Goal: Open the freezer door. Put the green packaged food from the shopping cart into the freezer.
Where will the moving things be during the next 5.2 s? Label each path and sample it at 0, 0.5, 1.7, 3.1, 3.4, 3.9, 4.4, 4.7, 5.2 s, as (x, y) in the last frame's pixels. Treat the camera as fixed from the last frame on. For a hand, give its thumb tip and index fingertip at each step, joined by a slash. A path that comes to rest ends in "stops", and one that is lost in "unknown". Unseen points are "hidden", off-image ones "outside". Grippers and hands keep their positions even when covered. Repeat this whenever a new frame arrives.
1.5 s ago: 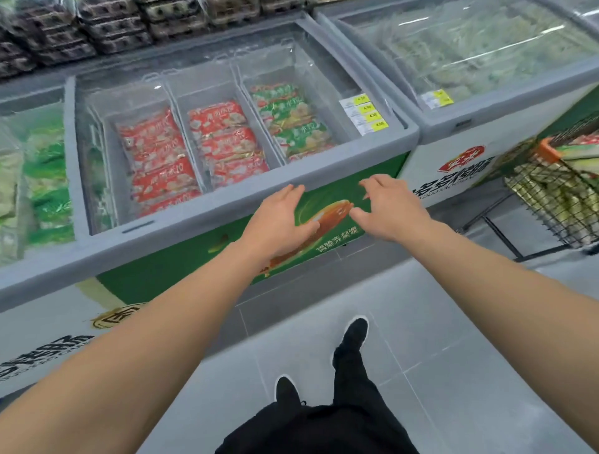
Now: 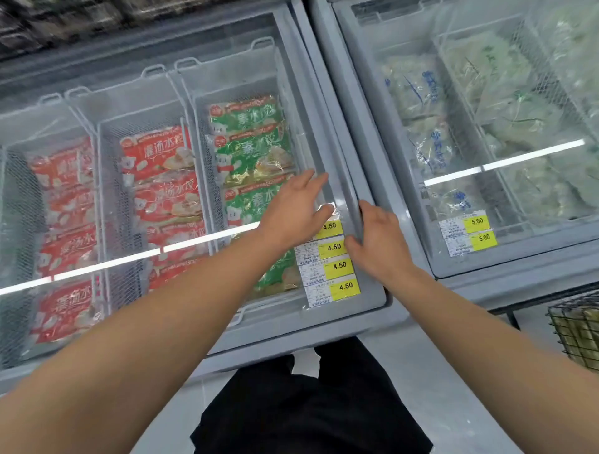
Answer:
sliding glass freezer door: (150, 192) (173, 186) (58, 213) outside outside outside outside (9, 221) (9, 221)
left hand: (329, 205)/(322, 171) (352, 194)/(355, 189) (218, 272)/(230, 244) (22, 342)/(54, 303) outside/(0, 320) outside outside outside outside
right hand: (350, 238)/(362, 215) (328, 263)/(361, 215) (189, 343)/(235, 295) outside/(27, 356) outside outside outside outside outside

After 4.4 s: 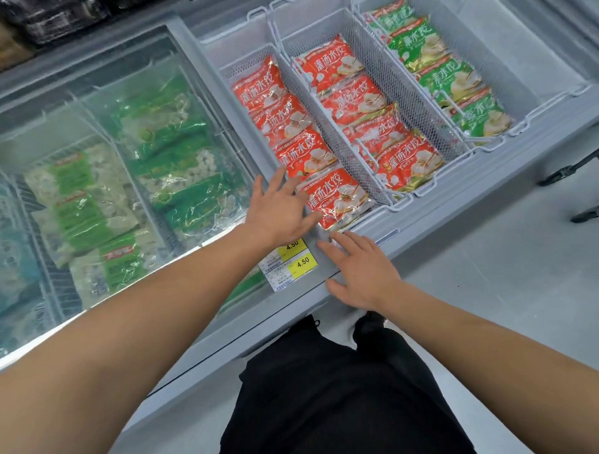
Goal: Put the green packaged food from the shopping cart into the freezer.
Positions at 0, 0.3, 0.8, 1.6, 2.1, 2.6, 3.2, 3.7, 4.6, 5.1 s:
sliding glass freezer door: (122, 197) (127, 208) (127, 208) hidden hidden hidden hidden hidden hidden hidden
black wire shopping cart: (576, 178) (576, 178) (576, 178) (576, 178) (576, 178) (576, 178) outside outside outside outside
left hand: (320, 212)/(307, 196) (360, 212)/(347, 193) (580, 228)/(555, 203) outside outside outside outside outside outside outside
right hand: (327, 275)/(321, 237) (397, 254)/(399, 222) outside outside outside outside outside outside outside outside

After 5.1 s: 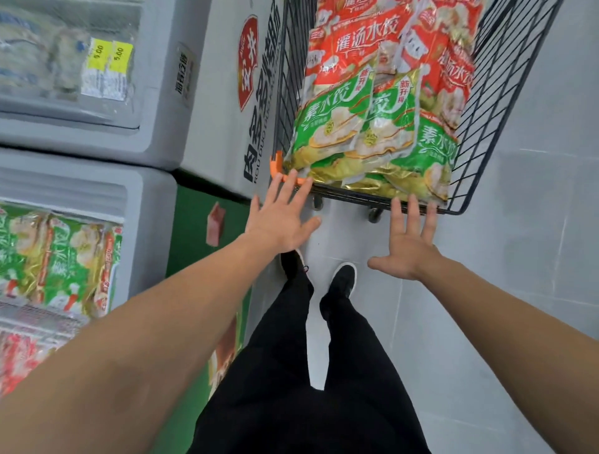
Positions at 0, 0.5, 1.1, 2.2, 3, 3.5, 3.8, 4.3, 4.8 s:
black wire shopping cart: (398, 94) (393, 139) (388, 156) (399, 134) stops
green dumpling bag: (332, 120) (332, 120) (332, 120) (336, 202) (386, 209) (361, 194) (268, 189) (31, 303) (42, 318)
left hand: (319, 214)/(307, 175) (299, 277)/(290, 236) (278, 308)/(277, 264) (286, 201)/(275, 196) (330, 195)/(340, 188) (298, 181)/(299, 189) (182, 211)/(184, 222) outside outside
right hand: (366, 265)/(396, 200) (341, 326)/(377, 262) (325, 348)/(362, 291) (373, 208)/(366, 197) (450, 236)/(447, 240) (430, 188)/(420, 203) (334, 152)/(334, 158) (21, 255)/(12, 275) (14, 273)/(31, 282)

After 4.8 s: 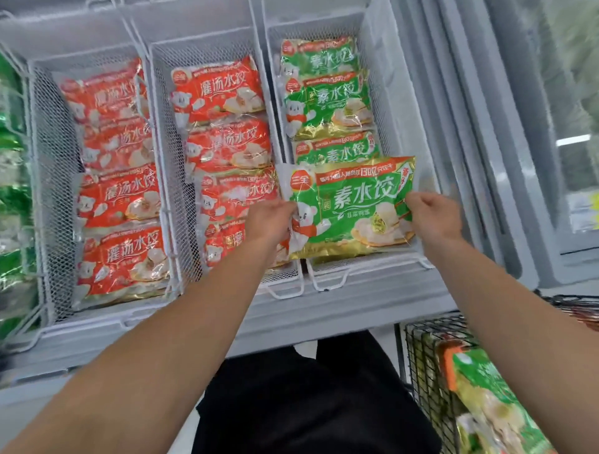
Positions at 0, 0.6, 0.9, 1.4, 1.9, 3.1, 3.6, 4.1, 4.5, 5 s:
green dumpling bag: (349, 208) (357, 219) (355, 218) (361, 216) stops
green dumpling bag: (496, 398) (496, 398) (496, 398) (496, 398) (496, 398) (509, 435) (500, 430) (521, 388) (427, 295) (341, 216)
left hand: (298, 210)/(300, 216) (338, 218)/(334, 224) (338, 216)/(324, 221) (385, 245)/(388, 244) (549, 404)/(534, 387) (520, 394)/(503, 368) (499, 387)/(496, 386) (513, 366)/(521, 374) (378, 276)/(388, 283) (281, 210)/(286, 208)
right hand: (410, 195)/(402, 208) (383, 213)/(385, 215) (388, 217)/(390, 216) (458, 264)/(456, 255) outside outside outside outside (530, 332)/(518, 346) (413, 207)/(407, 226)

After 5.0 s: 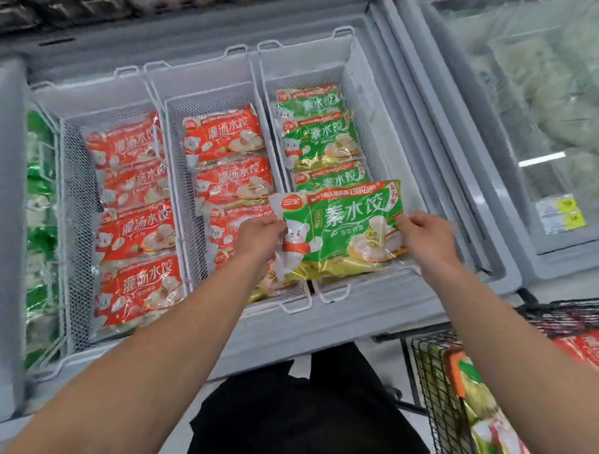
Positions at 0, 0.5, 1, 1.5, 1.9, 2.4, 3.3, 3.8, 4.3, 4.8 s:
green dumpling bag: (339, 232) (334, 190) stops
green dumpling bag: (496, 435) (496, 435) (496, 435) (496, 435) (496, 435) (496, 435) (512, 451) (490, 420) (519, 441) (512, 375)
left hand: (285, 228)/(289, 225) (307, 169)/(307, 179) (316, 166)/(306, 179) (324, 198)/(319, 194) (393, 266)/(391, 259) (544, 422)/(534, 409) (511, 416)/(517, 411) (492, 388)/(499, 386) (527, 403)/(506, 399) (504, 356)/(496, 359)
right hand: (399, 217)/(397, 234) (368, 176)/(364, 180) (364, 178)/(362, 172) (365, 199)/(369, 188) (449, 298)/(451, 283) outside outside outside outside outside/(596, 443)

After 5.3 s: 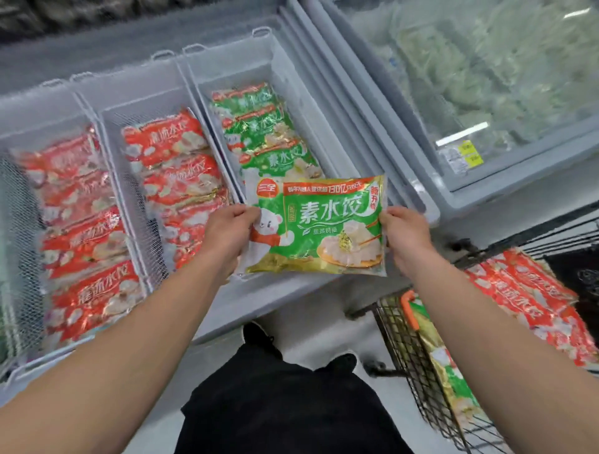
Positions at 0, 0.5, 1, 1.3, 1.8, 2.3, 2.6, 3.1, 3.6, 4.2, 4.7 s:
green dumpling bag: (315, 225) (267, 171) (250, 133) (249, 125) (248, 126) (243, 127) (243, 127) (243, 127) (243, 127) hidden hidden
green dumpling bag: (456, 379) (456, 379) (456, 379) (456, 379) (456, 379) (456, 379) (456, 379) (456, 379) (456, 379) (451, 361) (438, 340)
left hand: (260, 214)/(264, 220) (212, 158)/(212, 166) (215, 111)/(212, 112) (226, 96)/(222, 115) (222, 103)/(210, 110) (221, 160)/(218, 158) (275, 207)/(273, 199) (425, 305)/(415, 290) (476, 341)/(463, 321) (441, 326)/(436, 326) (437, 302)/(435, 306)
right hand: (378, 218)/(369, 224) (307, 139)/(298, 139) (280, 95)/(273, 99) (266, 89)/(264, 94) (260, 108)/(264, 115) (265, 163)/(273, 154) (325, 214)/(331, 201) (472, 354)/(478, 345) (520, 411)/(523, 400) (488, 391)/(495, 393) (473, 394)/(471, 382)

